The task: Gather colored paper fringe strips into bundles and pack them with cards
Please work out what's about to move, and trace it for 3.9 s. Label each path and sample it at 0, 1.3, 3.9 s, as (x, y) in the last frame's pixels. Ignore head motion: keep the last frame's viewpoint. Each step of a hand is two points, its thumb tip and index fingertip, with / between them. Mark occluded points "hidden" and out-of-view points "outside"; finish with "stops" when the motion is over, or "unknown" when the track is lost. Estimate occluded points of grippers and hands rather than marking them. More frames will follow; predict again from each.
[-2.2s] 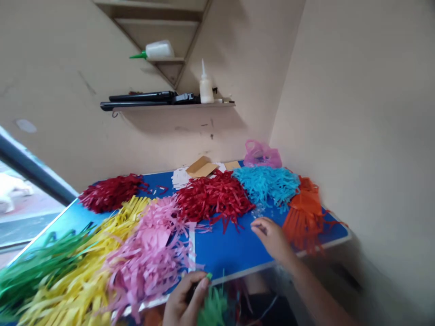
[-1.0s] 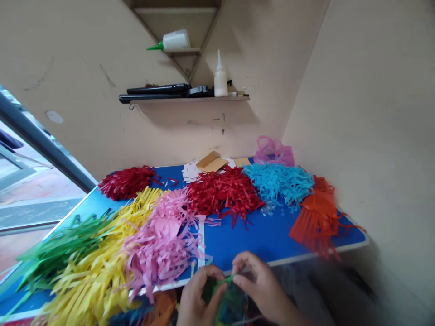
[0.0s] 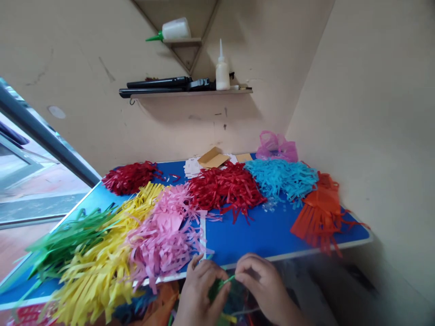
multicolored paper fringe bundle on white string: (228, 303) (223, 291) outside
left hand: (227, 280)/(227, 285) (229, 284)/(238, 284) outside/(215, 319)
right hand: (234, 271)/(237, 281) (243, 276)/(241, 285) outside

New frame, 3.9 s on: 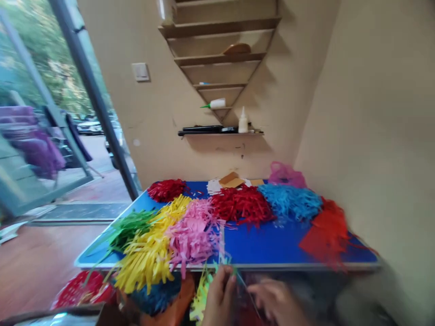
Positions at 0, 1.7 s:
multicolored paper fringe bundle on white string: (212, 294) (247, 321)
right hand: (251, 282)/(253, 306) (254, 279)/(251, 295)

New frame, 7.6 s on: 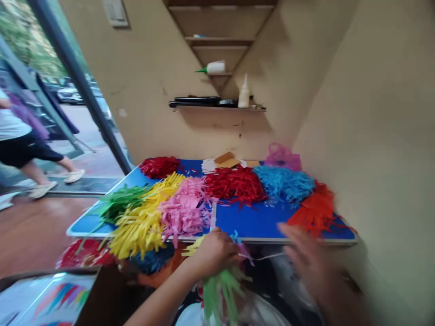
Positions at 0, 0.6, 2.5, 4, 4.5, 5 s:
multicolored paper fringe bundle on white string: (219, 281) (265, 236) (230, 280) (217, 260) (223, 252) (222, 193)
left hand: (246, 259)/(239, 255) (240, 254)/(244, 264) (233, 261)/(235, 258) (208, 240)/(211, 237) (213, 221)/(212, 220) (218, 192)/(220, 192)
right hand: (286, 244)/(281, 229) (306, 207)/(302, 213) (305, 234)/(296, 222) (243, 235)/(240, 236) (241, 219)/(250, 221) (226, 189)/(230, 199)

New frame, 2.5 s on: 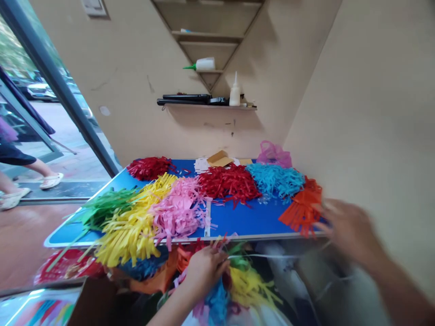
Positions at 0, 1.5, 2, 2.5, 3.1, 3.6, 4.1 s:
multicolored paper fringe bundle on white string: (224, 283) (210, 265) (216, 255) (213, 195) (202, 213) (203, 221) (208, 227)
left hand: (227, 263)/(228, 259) (200, 245)/(203, 242) (205, 225)/(204, 223) (209, 194)/(212, 194) (222, 219)/(218, 203) (216, 219)/(218, 212) unknown
right hand: (294, 231)/(286, 220) (236, 236)/(233, 237) (234, 220)/(242, 221) (217, 190)/(221, 201) (216, 208)/(220, 216) (219, 210)/(218, 214) (220, 218)/(220, 222)

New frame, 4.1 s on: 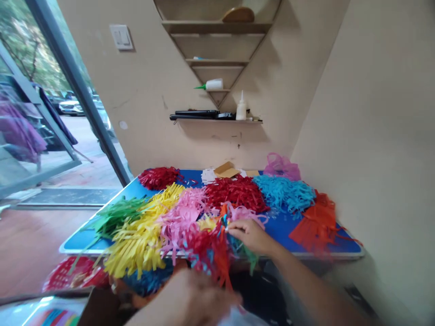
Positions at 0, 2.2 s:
multicolored paper fringe bundle on white string: (217, 243) (140, 302)
right hand: (229, 234)/(229, 237) (279, 272)/(270, 241)

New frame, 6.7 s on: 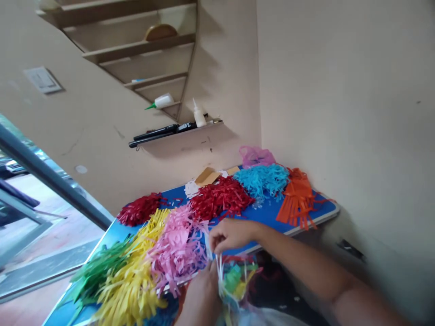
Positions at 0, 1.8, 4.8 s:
multicolored paper fringe bundle on white string: (230, 285) (236, 278) (248, 223)
left hand: (220, 279)/(225, 258) (236, 260)/(237, 253) unknown
right hand: (216, 268)/(214, 265) (226, 265)/(218, 257) (220, 245)/(221, 247)

